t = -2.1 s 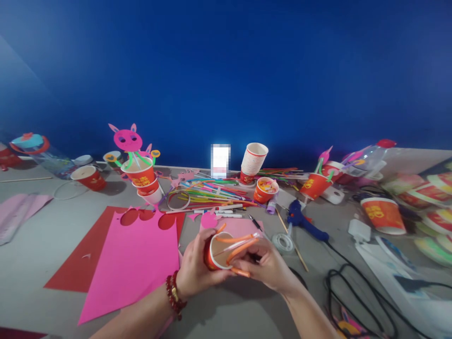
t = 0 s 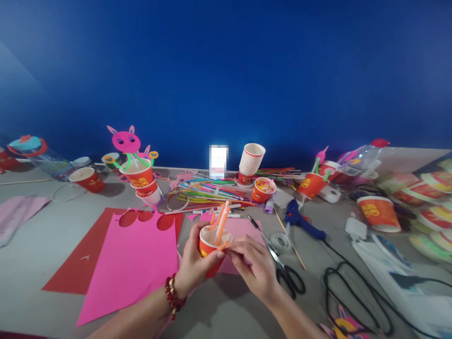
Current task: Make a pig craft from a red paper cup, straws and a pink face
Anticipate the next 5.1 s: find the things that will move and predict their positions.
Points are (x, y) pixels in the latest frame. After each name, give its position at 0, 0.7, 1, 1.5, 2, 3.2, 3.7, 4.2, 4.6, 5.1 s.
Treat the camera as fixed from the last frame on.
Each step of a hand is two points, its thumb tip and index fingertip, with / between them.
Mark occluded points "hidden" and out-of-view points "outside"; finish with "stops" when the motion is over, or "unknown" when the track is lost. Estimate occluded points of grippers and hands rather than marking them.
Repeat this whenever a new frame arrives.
red paper cup with orange straws: (213, 246) (218, 245) (211, 236) (203, 230) (202, 231) (214, 246) (213, 245) (216, 245) (219, 242) (222, 243)
left hand: (224, 251)/(211, 226) (233, 262)/(215, 225) (224, 247)/(206, 218) (212, 230)/(198, 214) (213, 235)/(197, 215) (226, 263)/(209, 227) (227, 265)/(208, 227) (224, 256)/(208, 224) (221, 250)/(207, 221) (226, 254)/(211, 221)
right hand: (233, 253)/(224, 251) (274, 219)/(274, 234) (268, 222)/(273, 238) (278, 217)/(278, 235) (240, 229)/(246, 246) (229, 264)/(225, 263) (229, 263)/(226, 261) (230, 251)/(229, 245) (235, 243)/(234, 224) (226, 247)/(227, 223)

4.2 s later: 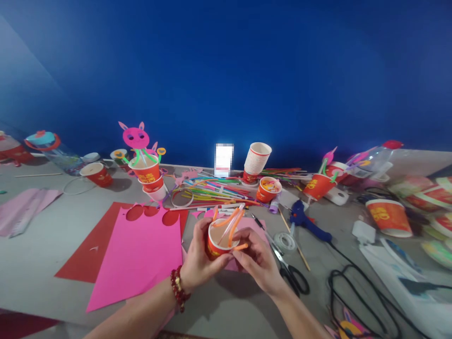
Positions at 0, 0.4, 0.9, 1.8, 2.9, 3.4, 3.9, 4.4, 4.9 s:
red paper cup with orange straws: (220, 241) (224, 238) (227, 239) (227, 242) (225, 270) (238, 253) (232, 245) (230, 251) (229, 266)
right hand: (235, 248)/(234, 241) (240, 239)/(239, 222) (230, 243)/(232, 221) (233, 241)/(231, 221) (247, 231)/(240, 224) (250, 227)/(248, 227) (246, 220)/(243, 216) (244, 218)/(243, 217) (242, 216)/(243, 219)

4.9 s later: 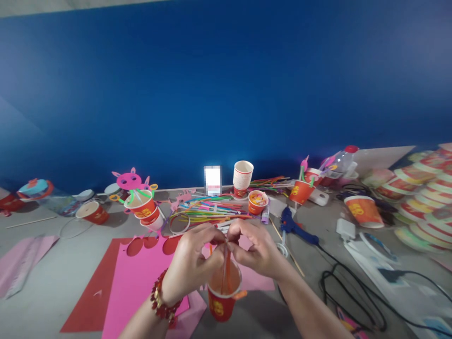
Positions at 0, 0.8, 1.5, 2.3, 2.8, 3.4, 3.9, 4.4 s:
red paper cup with orange straws: (222, 295) (226, 273) (228, 273) (227, 276) (217, 270) (216, 270) (206, 277) (185, 276)
left hand: (217, 246)/(225, 249) (222, 238)/(225, 242) (220, 240)/(223, 241) (217, 234)/(221, 239) (221, 230)/(222, 235) (218, 227)/(220, 217) (207, 269)/(204, 231) (181, 257)/(176, 235)
right hand: (230, 243)/(231, 247) (233, 244)/(235, 245) (233, 243)/(236, 243) (228, 238)/(232, 243) (224, 236)/(230, 237) (225, 235)/(230, 233) (225, 232)/(223, 222) (251, 266)/(260, 286)

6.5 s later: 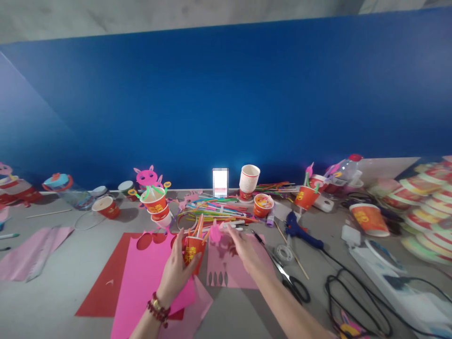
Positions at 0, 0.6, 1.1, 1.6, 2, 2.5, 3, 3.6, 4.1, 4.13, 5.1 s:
red paper cup with orange straws: (194, 252) (205, 252) stops
pink paper pig face: (215, 234) (231, 272) (233, 276) (236, 265) (235, 274) (240, 263) stops
thin white tape roll: (186, 222) (186, 222) (186, 222) (186, 222) (186, 222) (186, 222) (198, 216) (227, 238) (227, 239) (226, 239) (206, 232)
left hand: (195, 252)/(182, 229) (230, 269)/(226, 286) (234, 273)/(230, 282) (177, 245)/(179, 253) (226, 270)/(227, 276) (175, 231)/(184, 230) (196, 227)/(198, 226) (229, 257)/(240, 240) (228, 258)/(240, 242) (227, 258)/(240, 242) (197, 246)/(201, 223)
right hand: (229, 224)/(221, 236) (248, 265)/(240, 274) (239, 276)/(247, 284) (246, 267)/(249, 273) (246, 275)/(248, 282) (253, 264)/(250, 259) (249, 254)/(245, 252) (241, 251)/(239, 254) (241, 253)/(240, 259) (242, 253)/(240, 260) (267, 261)/(264, 265)

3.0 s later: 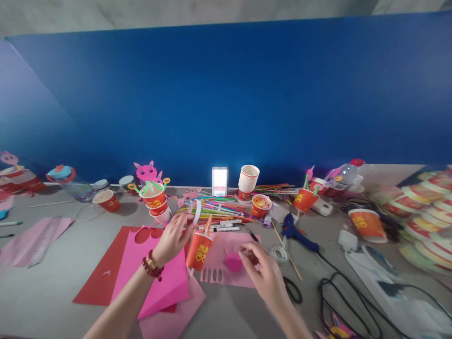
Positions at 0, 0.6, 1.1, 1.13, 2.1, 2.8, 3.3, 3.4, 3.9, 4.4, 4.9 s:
thin white tape roll: (196, 213) (222, 235) (222, 236) (221, 236) (202, 229) (169, 240) stops
left hand: (192, 223)/(195, 222) (222, 254)/(234, 238) (222, 254)/(235, 239) (221, 255)/(235, 239) (192, 242)/(196, 219) (211, 270)/(222, 262) (225, 287)/(233, 272) stops
right hand: (244, 252)/(240, 250) (235, 248)/(232, 251) (235, 250)/(234, 256) (236, 250)/(234, 257) (260, 259)/(256, 263) (243, 254)/(243, 264) (242, 254)/(241, 263) stops

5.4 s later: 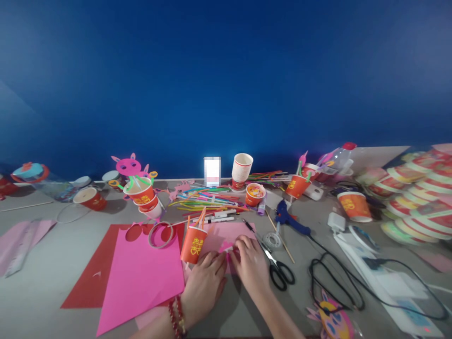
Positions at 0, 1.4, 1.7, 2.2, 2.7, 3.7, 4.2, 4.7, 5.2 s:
pink paper pig face: (227, 250) (229, 250) (229, 250) (228, 253) (229, 232) (226, 226) stops
left hand: (223, 278)/(230, 262) (223, 277)/(230, 259) (220, 279)/(230, 261) (228, 251)/(228, 260) (223, 227)/(228, 234) (219, 232)/(224, 234) (218, 236)/(224, 236) stops
right hand: (234, 248)/(234, 249) (237, 251)/(235, 248) (233, 249)/(236, 249) (232, 250)/(235, 249) (238, 224)/(240, 237) (231, 231)/(227, 227) (230, 233)/(223, 230) stops

